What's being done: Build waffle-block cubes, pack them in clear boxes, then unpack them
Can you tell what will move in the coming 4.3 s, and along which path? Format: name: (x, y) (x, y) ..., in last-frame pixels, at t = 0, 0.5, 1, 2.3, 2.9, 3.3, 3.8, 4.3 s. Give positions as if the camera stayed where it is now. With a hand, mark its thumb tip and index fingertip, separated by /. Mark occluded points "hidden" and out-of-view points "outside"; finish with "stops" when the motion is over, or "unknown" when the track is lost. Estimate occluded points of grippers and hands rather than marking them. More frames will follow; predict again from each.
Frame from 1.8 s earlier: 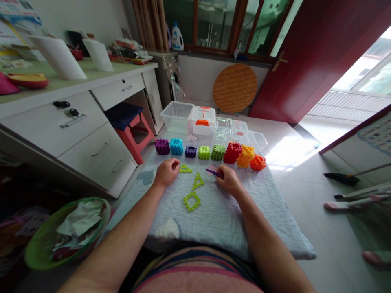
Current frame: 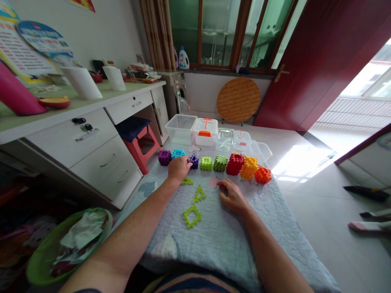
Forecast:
lime green triangle waffle piece: (187, 181) (187, 181) (188, 181) (197, 184) stops
lime green triangle waffle piece: (199, 195) (199, 195) (202, 190) hidden (212, 191) stops
lime green square waffle frame: (192, 216) (192, 216) (192, 216) (201, 202) (207, 196) (208, 194) (204, 161) (204, 161)
left hand: (191, 164)/(190, 162) (185, 182)/(186, 176) (186, 185)/(188, 178) (188, 182)/(192, 179) (188, 182)/(192, 179) (187, 182)/(190, 179) stops
right hand: (224, 195)/(217, 188) (216, 196)/(208, 188) (205, 194)/(200, 195) (199, 210)/(201, 197) (205, 197)/(208, 185) (206, 199)/(203, 185) (206, 164)/(202, 153) (205, 165)/(201, 154)

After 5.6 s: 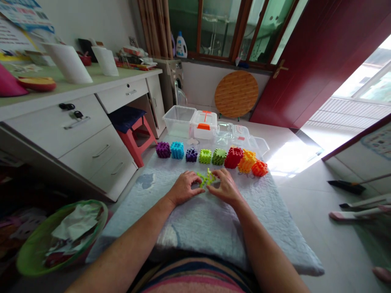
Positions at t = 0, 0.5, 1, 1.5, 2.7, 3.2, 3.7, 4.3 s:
lime green triangle waffle piece: (202, 180) (199, 177) (199, 178) (197, 177) (201, 181) (201, 180) (201, 167) (207, 150)
lime green triangle waffle piece: (210, 177) (201, 181) (201, 182) (202, 178) (204, 182) (204, 180) (204, 166) (210, 148)
left hand: (203, 189)/(201, 185) (191, 178)/(199, 172) (195, 177)/(199, 175) (191, 179)/(190, 179) (195, 183)/(193, 182) (193, 183)/(193, 183) (192, 172)/(192, 172) (203, 154)/(202, 155)
right hand: (209, 186)/(211, 176) (200, 188)/(201, 177) (202, 190)/(202, 177) (206, 186)/(207, 177) (208, 187)/(210, 185) (210, 184)/(209, 184) (216, 179)/(214, 174) (218, 180)/(214, 178)

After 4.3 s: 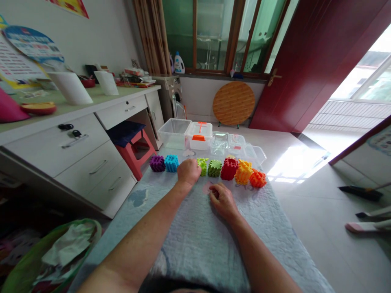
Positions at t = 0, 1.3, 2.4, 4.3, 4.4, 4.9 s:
clear square open tub: (257, 156) (255, 157) (267, 160) (222, 199) stops
left hand: (197, 166)/(196, 168) (188, 185)/(189, 186) stops
right hand: (212, 194)/(209, 192) (266, 158)/(261, 156) (281, 176)/(274, 173) (255, 186)/(262, 168) (255, 186)/(261, 167) (258, 184)/(261, 169)

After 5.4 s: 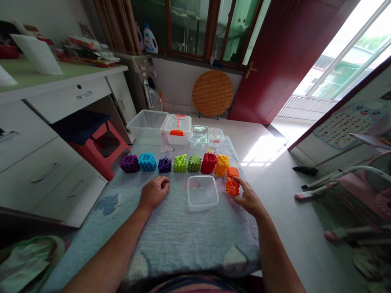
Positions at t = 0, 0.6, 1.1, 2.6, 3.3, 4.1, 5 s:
stack of orange open waffle pieces: (233, 187) (229, 193) (226, 193) (197, 197) (196, 197) (200, 201) (200, 201)
right hand: (233, 194)/(232, 178) (230, 201)/(224, 184) (228, 201)/(225, 192) (204, 198)/(197, 200) (201, 198)/(197, 200) (231, 182)/(228, 167) (235, 185)/(232, 178)

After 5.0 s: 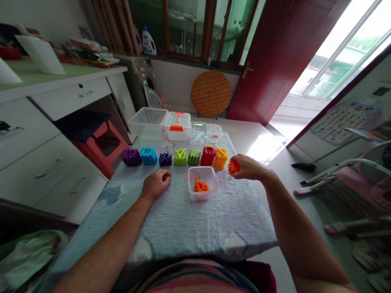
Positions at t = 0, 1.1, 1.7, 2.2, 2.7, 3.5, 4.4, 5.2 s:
clear square open tub: (202, 183) (202, 183) (202, 183) (202, 183) (202, 183) (202, 183) (202, 183) (228, 177)
stack of orange open waffle pieces: (201, 186) (201, 186) (201, 186) (201, 186) (201, 186) hidden (203, 187) (228, 182)
stack of orange square waffle pieces: (234, 167) (199, 180) (199, 180) (199, 181) (201, 182) (199, 186) (204, 182) (227, 176)
right hand: (233, 174)/(231, 168) (205, 190)/(198, 184) (204, 184)/(195, 180) (202, 185)/(197, 180) (216, 197)/(211, 187) (197, 191)/(193, 193) (216, 197)/(211, 194) (243, 190)/(239, 192)

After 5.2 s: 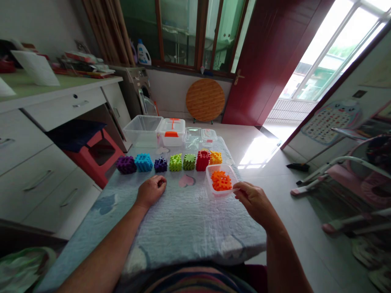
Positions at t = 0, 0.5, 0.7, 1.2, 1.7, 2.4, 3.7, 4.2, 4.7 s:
clear square open tub: (222, 180) (240, 165) (237, 156) (227, 153) stops
stack of orange open waffle pieces: (222, 185) (240, 168) (236, 158) (226, 154) stops
stack of orange square waffle pieces: (221, 179) (240, 163) (237, 154) (227, 150) (226, 149) stops
small clear lidded box: (209, 137) (209, 137) (209, 137) (209, 137) (209, 137) (209, 137) (211, 130) (198, 144) (182, 190)
right hand: (236, 191)/(232, 194) (251, 172)/(248, 174) (246, 162)/(243, 163) (235, 157)/(232, 157) (237, 157)/(232, 151) (215, 140)/(212, 138) (215, 134)/(212, 130) (216, 152)/(207, 144) (201, 186)/(199, 181)

